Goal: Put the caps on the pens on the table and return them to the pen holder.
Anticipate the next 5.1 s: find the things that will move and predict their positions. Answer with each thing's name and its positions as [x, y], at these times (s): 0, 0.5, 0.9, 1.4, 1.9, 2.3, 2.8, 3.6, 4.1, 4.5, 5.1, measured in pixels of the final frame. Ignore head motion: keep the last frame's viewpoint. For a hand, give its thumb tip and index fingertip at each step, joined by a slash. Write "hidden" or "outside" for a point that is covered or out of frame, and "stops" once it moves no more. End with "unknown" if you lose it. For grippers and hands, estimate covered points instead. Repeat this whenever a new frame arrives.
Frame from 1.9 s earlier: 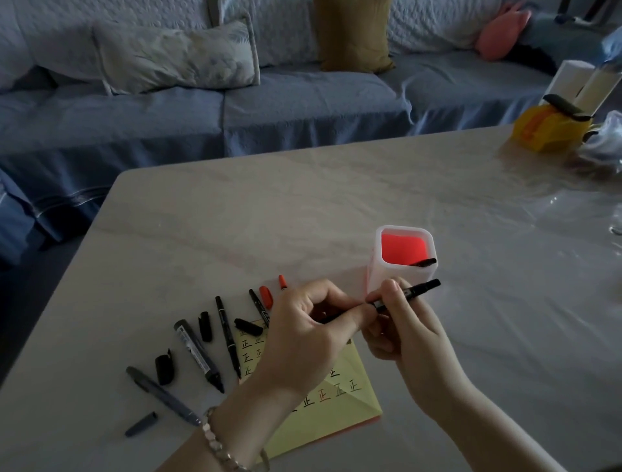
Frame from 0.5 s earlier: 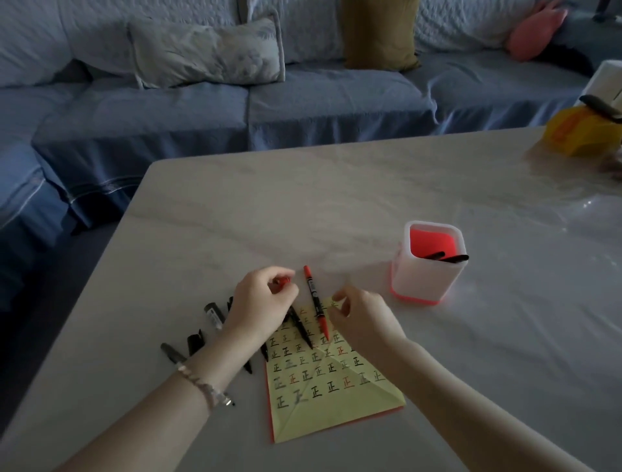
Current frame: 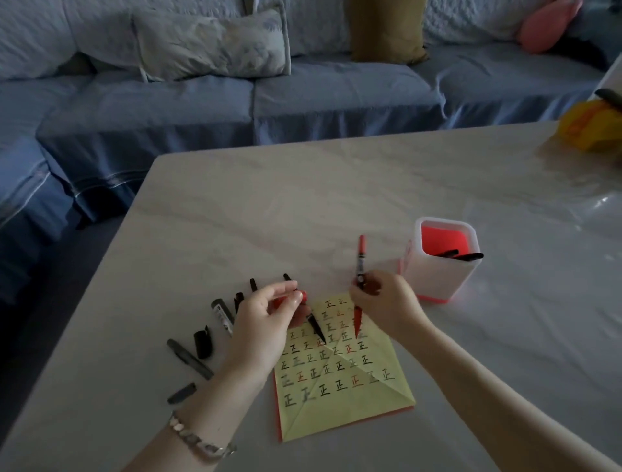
red and black marker: [360, 282] [477, 286] [456, 291] [438, 316] [440, 319] [499, 234] [463, 255] stops
red pen cap: [293, 299] [341, 294] [347, 298] [366, 320] [375, 323] [446, 228] hidden hidden hidden hidden hidden
slim black marker: [309, 314] [309, 314] [309, 314] [309, 314] [309, 314] [309, 314] [309, 314] [318, 296] [393, 303] [378, 327] [381, 337]
slim black pen cap: [289, 306] [289, 306] [289, 306] [289, 306] [289, 306] [289, 306] [290, 311] [253, 319] [308, 330] [312, 344] [329, 352]
left hand: [298, 292]/[304, 284] [347, 288]/[360, 292] [357, 295]/[365, 294] [383, 304]/[386, 330] [404, 314]/[401, 331] [341, 300]/[347, 287] [278, 307]/[285, 297] [269, 316]/[274, 314] [330, 328]/[335, 322] [342, 344]/[349, 332] [376, 347]/[375, 332]
right hand: [352, 287]/[356, 293] [463, 292]/[431, 289] [442, 296]/[407, 297] [431, 296]/[408, 328] [433, 302]/[415, 328] [470, 229]/[479, 230] [421, 308]/[423, 288] [318, 296]/[317, 300] [404, 300]/[388, 297] [393, 294]/[386, 327] [389, 311]/[385, 340]

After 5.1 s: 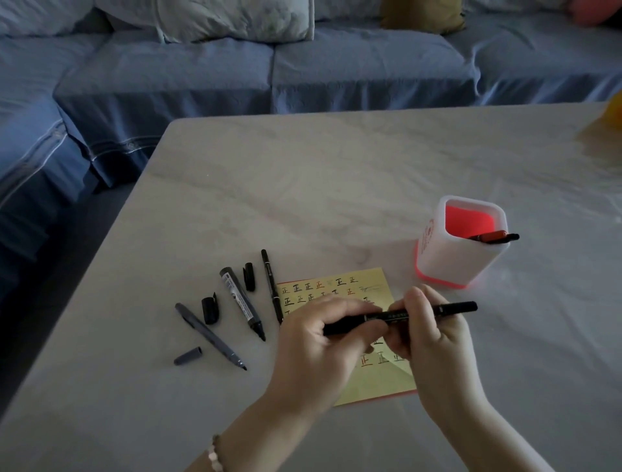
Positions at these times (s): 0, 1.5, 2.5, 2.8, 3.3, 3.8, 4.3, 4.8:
slim black marker: [400, 315] [460, 232] stops
slim black marker: [272, 287] [272, 287] [418, 262] [416, 279] [401, 286] [379, 318] [373, 320] [409, 298]
slim black pen cap: [249, 276] [250, 265] [292, 290] [304, 299] [311, 305] [326, 336] [325, 333] [366, 303]
left hand: [391, 327]/[390, 311] [255, 261]/[253, 247] [314, 290]/[316, 274] [329, 300]/[325, 285] [335, 306]/[339, 294] [371, 330]/[364, 329] [373, 329]/[360, 329] [363, 282]/[366, 291]
right hand: [405, 291]/[400, 321] [327, 317]/[325, 315] [408, 250]/[396, 260] [417, 276]/[390, 280] [406, 289]/[370, 282] [383, 282]/[382, 331] [372, 308]/[375, 326] [420, 281]/[403, 287]

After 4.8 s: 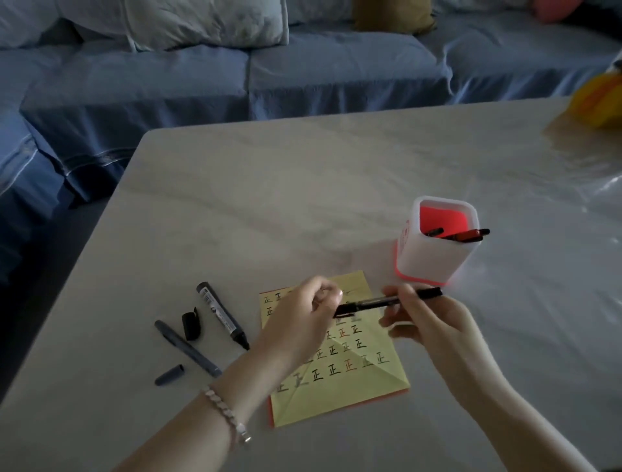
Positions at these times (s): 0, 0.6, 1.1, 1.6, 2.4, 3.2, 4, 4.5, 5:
slim black marker: [386, 302] [453, 228] [476, 226] stops
thick black marker with white label: [224, 315] [224, 315] [224, 315] [222, 316] [341, 294] [347, 295] [348, 279] [392, 256] [468, 209]
wide black marker cap: [191, 324] [191, 324] [191, 324] [191, 324] [256, 311] [282, 320] [291, 298] [336, 273] [411, 229]
left hand: [342, 287]/[346, 295] [332, 295]/[335, 283] [291, 294]/[297, 287] [167, 323]/[175, 322] [264, 310]/[262, 303] [304, 325]/[299, 306] [350, 293]/[343, 277] [384, 269]/[384, 257] [406, 256]/[398, 248]
right hand: [396, 284]/[380, 291] [449, 228]/[450, 219] [396, 253]/[399, 233] [219, 311]/[231, 291] [329, 298]/[332, 296] [363, 299]/[358, 281] [363, 275]/[361, 271] [398, 251]/[396, 255] [472, 197]/[551, 156]

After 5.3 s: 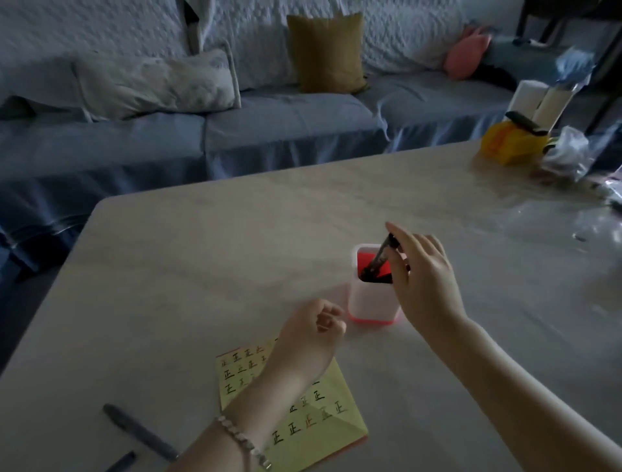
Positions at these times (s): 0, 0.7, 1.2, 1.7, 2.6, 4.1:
thick black marker with white label: [380, 258] [369, 272] stops
grey pen: [142, 434] [142, 434] [142, 434] [129, 430] [347, 265] [442, 228]
grey pen cap: [121, 462] [121, 462] [114, 460] [107, 458] [267, 303] [403, 246]
left hand: [342, 317]/[347, 309] [316, 328]/[326, 325] [133, 416]/[136, 402] [120, 445]/[110, 463] [282, 300]/[281, 296] [390, 290]/[351, 232]
right hand: [390, 245]/[389, 221] [373, 282]/[376, 276] [206, 385]/[200, 381] [150, 428]/[158, 423] [330, 263]/[321, 271] [433, 228]/[456, 208]

